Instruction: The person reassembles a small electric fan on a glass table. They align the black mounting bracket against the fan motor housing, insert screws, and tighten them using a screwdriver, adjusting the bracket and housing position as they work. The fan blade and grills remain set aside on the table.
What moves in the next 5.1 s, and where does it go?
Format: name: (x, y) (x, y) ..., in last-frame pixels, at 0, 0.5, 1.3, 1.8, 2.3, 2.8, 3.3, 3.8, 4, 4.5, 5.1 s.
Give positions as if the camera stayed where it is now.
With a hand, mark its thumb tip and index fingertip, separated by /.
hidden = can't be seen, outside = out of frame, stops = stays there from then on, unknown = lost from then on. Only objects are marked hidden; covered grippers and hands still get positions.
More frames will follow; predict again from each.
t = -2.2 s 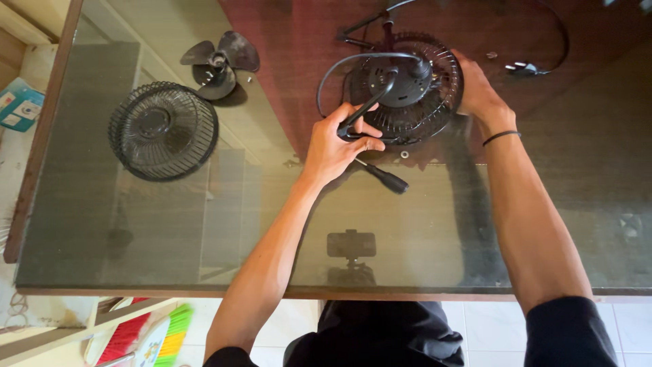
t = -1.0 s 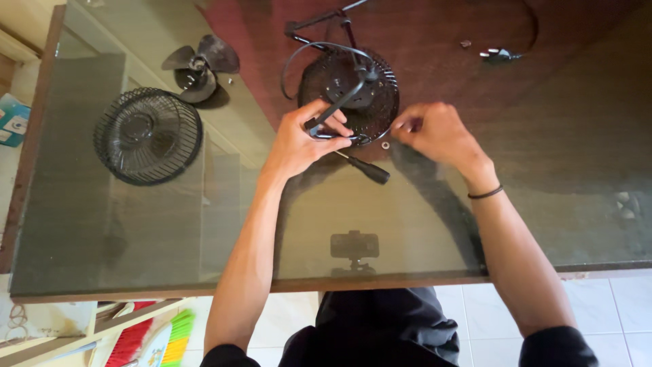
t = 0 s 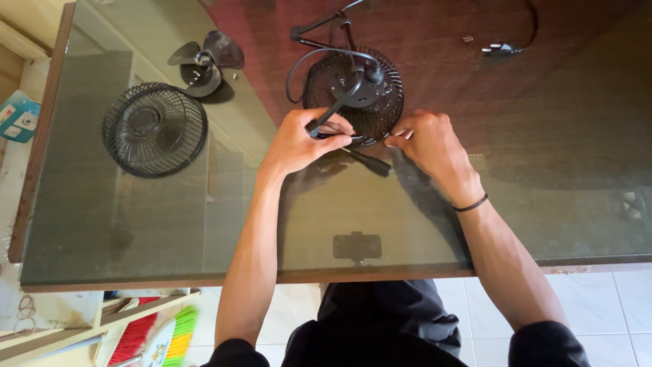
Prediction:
black mounting bracket: (348, 90) (342, 93) (335, 91) (334, 80) (329, 89) (324, 86) (324, 84) (314, 87) stops
small metal washer: (386, 138) (380, 135) (370, 130) (373, 121) (381, 116) (377, 118) (379, 113) (376, 113) hidden hidden hidden
left hand: (346, 142)/(345, 133) (343, 145)/(345, 139) (338, 125)/(348, 110) (354, 121)/(354, 107) (362, 139)/(369, 116) (346, 125)/(361, 117) (334, 135)/(364, 110) (341, 121)/(360, 117) (341, 122)/(359, 116) (339, 123)/(356, 116) (341, 123)/(361, 119)
right hand: (391, 142)/(395, 133) (387, 144)/(391, 141) (377, 132)/(378, 125) (381, 123)/(376, 121) (391, 116)/(382, 115) (385, 120)/(381, 117) (389, 118)/(384, 115) (387, 120)/(387, 115) (420, 129)/(432, 100) (399, 114)/(419, 103) (395, 123)/(421, 99)

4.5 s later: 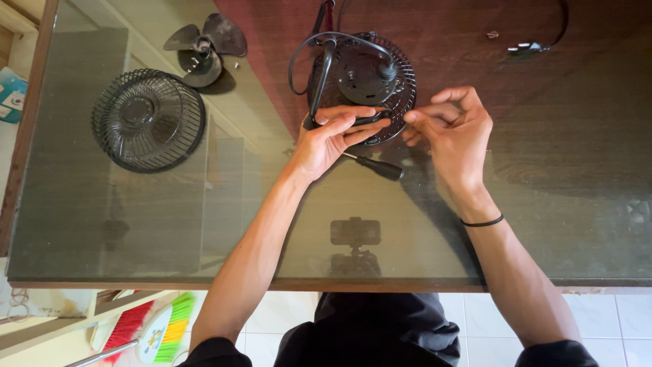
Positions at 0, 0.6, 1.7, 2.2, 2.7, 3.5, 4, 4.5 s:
black mounting bracket: (324, 76) (323, 76) (330, 79) (337, 78) (342, 76) (322, 80) (324, 83) (340, 74)
left hand: (348, 115)/(366, 109) (349, 115)/(371, 112) (352, 117)/(371, 113) (353, 120)/(370, 118) (352, 114)/(358, 108) (357, 146)/(364, 125) (365, 139)/(379, 107) (369, 119)/(341, 82)
right hand: (413, 109)/(436, 98) (409, 119)/(440, 94) (389, 128)/(421, 106) (387, 129)/(393, 115) (392, 131)/(390, 119) (383, 145)/(382, 135) (386, 142)/(387, 132) (386, 140)/(388, 130)

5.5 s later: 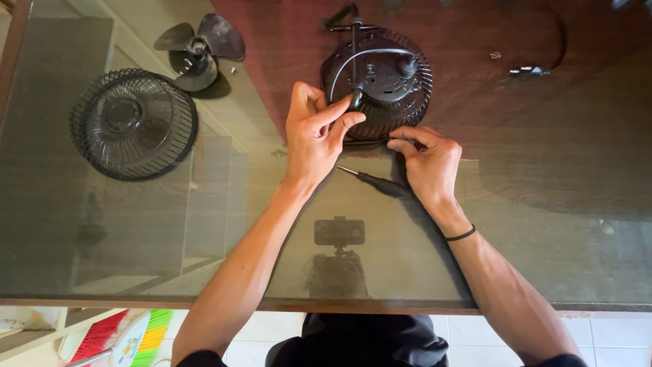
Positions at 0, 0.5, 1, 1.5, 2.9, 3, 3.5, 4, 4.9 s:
black fan motor housing with rear grill and cord: (378, 84) (377, 83) (373, 87) (371, 89) (381, 92) (379, 91) (380, 90) (361, 69) (371, 83)
black mounting bracket: (354, 82) (346, 83) (342, 86) (339, 86) (338, 94) (338, 95) (342, 95) (343, 89) (337, 91)
left hand: (363, 116)/(353, 94) (295, 40)/(300, 38) (365, 20)/(342, 21) (370, 25)/(372, 23) (358, 133)/(327, 89) (358, 131)/(326, 89) (360, 130)/(328, 90) (341, 106)/(316, 82) (344, 115)/(323, 84)

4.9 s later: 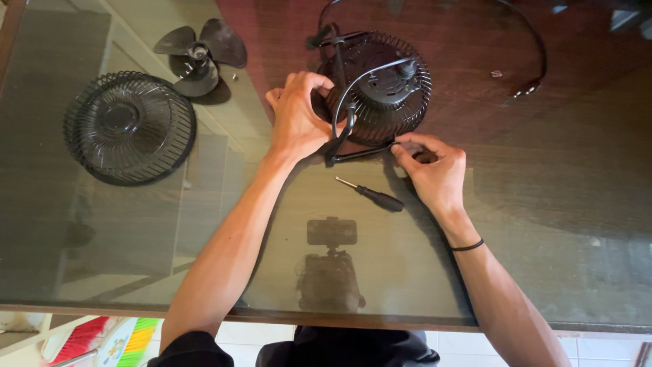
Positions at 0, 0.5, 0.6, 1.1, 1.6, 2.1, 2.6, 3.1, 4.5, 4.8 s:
left hand: (349, 118)/(329, 86) (353, 118)/(330, 86) (353, 118)/(330, 87) (354, 120)/(331, 86) (352, 118)/(331, 87) (353, 120)/(330, 85) (353, 121)/(330, 87) (349, 114)/(331, 88) (354, 112)/(352, 74) (351, 107)/(349, 70)
right hand: (394, 148)/(398, 139) (398, 145)/(409, 138) (397, 145)/(406, 141) (401, 140)/(407, 138) (398, 140)/(404, 138) (399, 144)/(408, 142) (390, 146)/(408, 126) (394, 145)/(404, 130) (392, 152)/(403, 140) (395, 150)/(400, 138)

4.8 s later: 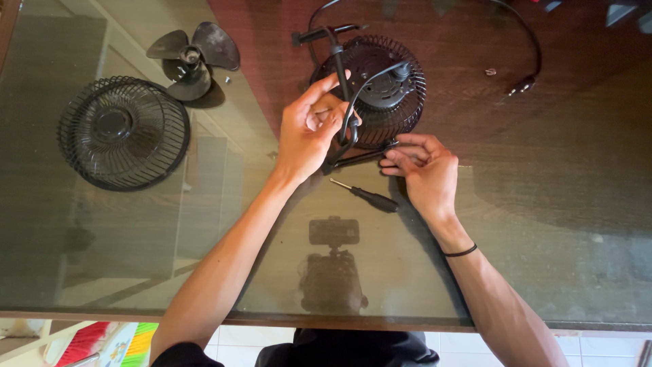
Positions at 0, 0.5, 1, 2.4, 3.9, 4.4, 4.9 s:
black mounting bracket: (344, 90) (344, 90) (341, 88) (341, 97) (322, 99) (320, 96) (318, 95)
left hand: (347, 109)/(345, 72) (347, 108)/(344, 71) (346, 106)/(342, 70) (354, 126)/(354, 81) (346, 128)/(346, 68) stops
right hand: (392, 151)/(397, 139) (399, 150)/(397, 143) (396, 146)/(400, 136) (400, 139)/(399, 137) (389, 141)/(396, 146) (385, 142)/(393, 143) (383, 142)/(393, 142)

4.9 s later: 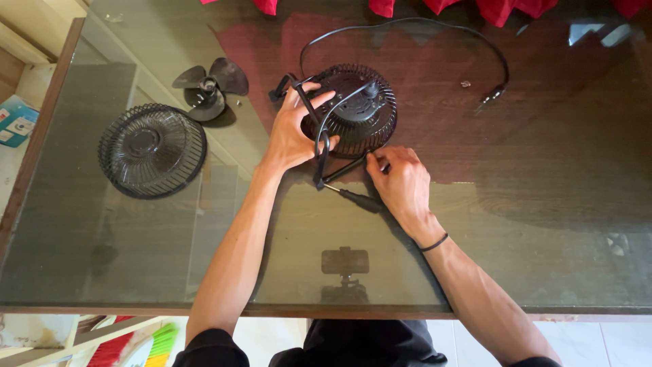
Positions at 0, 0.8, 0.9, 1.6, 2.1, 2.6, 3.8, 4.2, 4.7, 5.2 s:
black mounting bracket: (314, 120) (312, 120) (313, 121) (319, 117) (316, 115) (318, 113) (320, 111) stops
black-handled screwdriver: (356, 198) (356, 198) (356, 198) (353, 200) (382, 184) (383, 185) (382, 187) (381, 187) (384, 179) (383, 180)
left hand: (336, 143)/(333, 96) (331, 142)/(333, 96) (331, 143)/(331, 97) (318, 123)/(335, 98) (336, 149)/(352, 107) (330, 150)/(354, 112) stops
right hand: (370, 157)/(378, 157) (365, 158)/(373, 158) (368, 161)/(379, 159) (355, 212)/(360, 193) (384, 193)/(392, 189) (384, 194)/(391, 189) (380, 195)/(388, 191) (380, 195)/(389, 189) (389, 188)/(397, 182) (385, 190)/(391, 181)

